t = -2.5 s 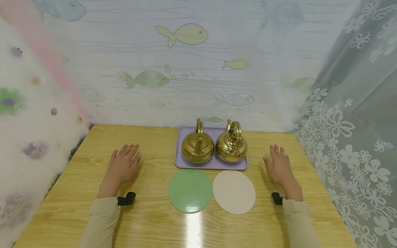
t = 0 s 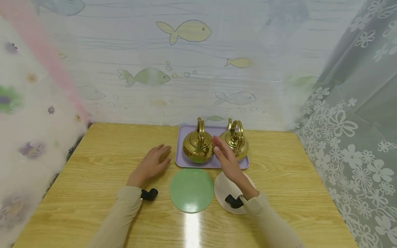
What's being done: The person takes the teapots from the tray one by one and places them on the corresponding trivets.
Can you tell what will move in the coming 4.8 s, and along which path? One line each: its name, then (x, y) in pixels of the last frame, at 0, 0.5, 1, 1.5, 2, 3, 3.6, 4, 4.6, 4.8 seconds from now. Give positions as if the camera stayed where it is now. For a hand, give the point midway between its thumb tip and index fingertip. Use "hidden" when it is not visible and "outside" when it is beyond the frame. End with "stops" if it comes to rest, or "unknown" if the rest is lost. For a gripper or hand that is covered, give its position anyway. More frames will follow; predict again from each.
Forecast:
right hand: (213, 141) (208, 134) (205, 132) (202, 130) (199, 130) (201, 131) (204, 131) (206, 132) (202, 135) (202, 135)

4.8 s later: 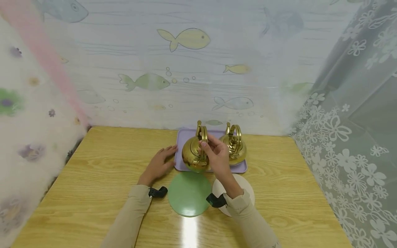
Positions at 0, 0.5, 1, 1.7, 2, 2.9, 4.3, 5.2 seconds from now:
gold metal teapot: (197, 153) (197, 155) (193, 158) (188, 164) (187, 166) (190, 174) (186, 187) (186, 188)
right hand: (200, 138) (200, 142) (195, 145) (189, 151) (189, 152) (192, 160) (187, 177) (185, 177)

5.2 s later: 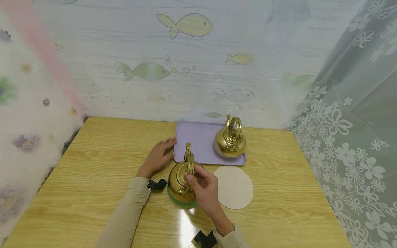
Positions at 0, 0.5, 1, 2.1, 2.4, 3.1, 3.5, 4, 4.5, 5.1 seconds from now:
right hand: (185, 170) (185, 170) (186, 175) (235, 176) (241, 162) (242, 136) (236, 131) (234, 127) stops

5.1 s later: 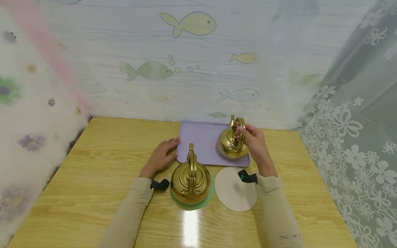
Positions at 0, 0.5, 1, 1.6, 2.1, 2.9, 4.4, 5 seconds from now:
gold metal teapot: (233, 143) (233, 143) (232, 143) (230, 146) (231, 147) (231, 150) (230, 158) (230, 162)
right hand: (237, 125) (237, 127) (235, 134) (233, 138) (234, 140) (236, 144) (236, 152) (236, 156)

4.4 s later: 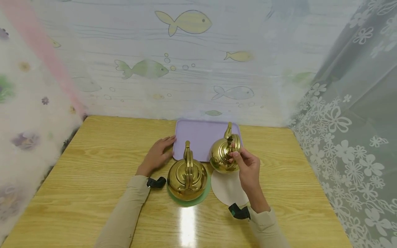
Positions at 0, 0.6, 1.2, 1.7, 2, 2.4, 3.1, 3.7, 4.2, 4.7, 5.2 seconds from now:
gold metal teapot: (226, 154) (225, 159) (226, 162) (227, 168) (228, 170) (231, 173) (236, 179) (233, 182) stops
right hand: (231, 149) (231, 152) (232, 155) (236, 159) (237, 161) (240, 164) (246, 169) (241, 170) stops

